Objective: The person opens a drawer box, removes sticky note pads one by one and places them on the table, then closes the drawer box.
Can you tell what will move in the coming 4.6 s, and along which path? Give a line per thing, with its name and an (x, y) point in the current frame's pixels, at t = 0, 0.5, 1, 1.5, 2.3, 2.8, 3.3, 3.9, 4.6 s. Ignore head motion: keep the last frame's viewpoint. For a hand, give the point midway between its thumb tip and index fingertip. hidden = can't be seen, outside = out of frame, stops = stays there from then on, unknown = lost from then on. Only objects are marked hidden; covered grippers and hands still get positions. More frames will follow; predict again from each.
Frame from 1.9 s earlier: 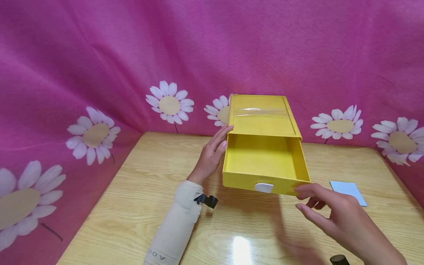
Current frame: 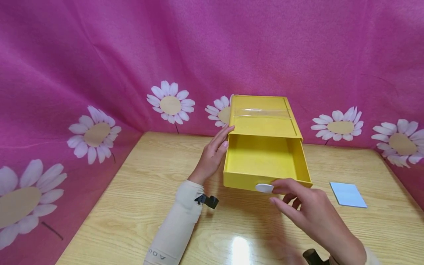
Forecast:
yellow drawer with white tab: (266, 185) (266, 184) (266, 184) (267, 181) (267, 174) (267, 169) (266, 164) (265, 158) (265, 153)
right hand: (271, 192) (273, 189) (273, 188) (273, 184) (273, 176) (272, 171) (272, 167) (271, 161) (271, 155)

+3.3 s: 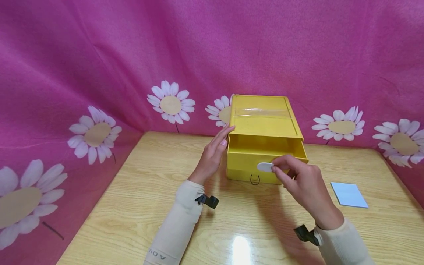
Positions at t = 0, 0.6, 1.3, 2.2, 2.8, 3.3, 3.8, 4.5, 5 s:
yellow drawer with white tab: (266, 164) (265, 158) (266, 153) (265, 148) stops
right hand: (272, 167) (272, 161) (272, 155) (271, 151) (271, 149) (271, 148) (271, 153) (270, 159) (268, 160)

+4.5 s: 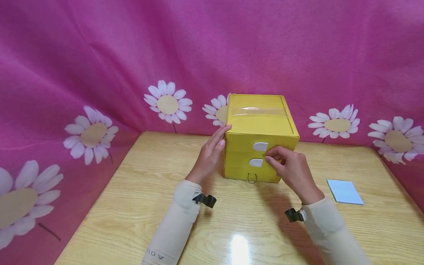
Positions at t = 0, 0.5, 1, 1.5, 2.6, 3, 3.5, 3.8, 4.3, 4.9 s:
right hand: (266, 157) (265, 159) (265, 157) (264, 159) (262, 161) (262, 161) (263, 161) (263, 163) (263, 165) (264, 168)

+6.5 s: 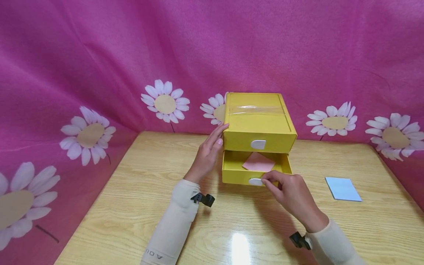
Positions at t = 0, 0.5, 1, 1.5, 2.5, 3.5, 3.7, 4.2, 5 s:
yellow drawer with white tab: (256, 179) (257, 183) (257, 185) (257, 189) (255, 193) stops
right hand: (263, 180) (263, 184) (264, 188) (264, 191) (264, 195) (264, 195) (264, 195) (265, 193) (270, 187)

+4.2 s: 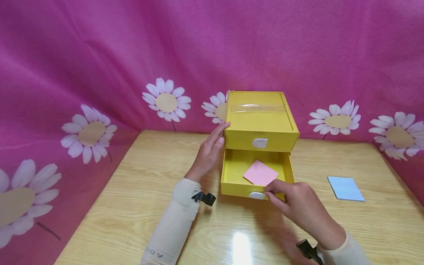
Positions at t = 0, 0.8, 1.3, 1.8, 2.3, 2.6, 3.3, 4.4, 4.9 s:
right hand: (267, 192) (271, 187) (273, 184) (276, 182) (274, 181) (272, 180) (270, 175) (264, 171) (261, 174)

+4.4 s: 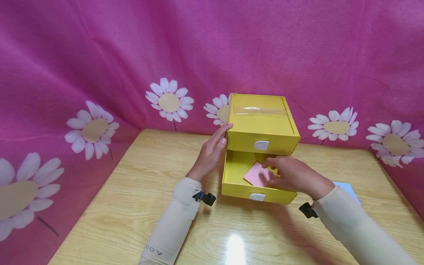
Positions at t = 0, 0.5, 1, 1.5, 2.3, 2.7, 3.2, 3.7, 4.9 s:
pink sticky note pad: (260, 175) (260, 175) (258, 177) (257, 177) (259, 175) (259, 174) (258, 173) (258, 172) (267, 169)

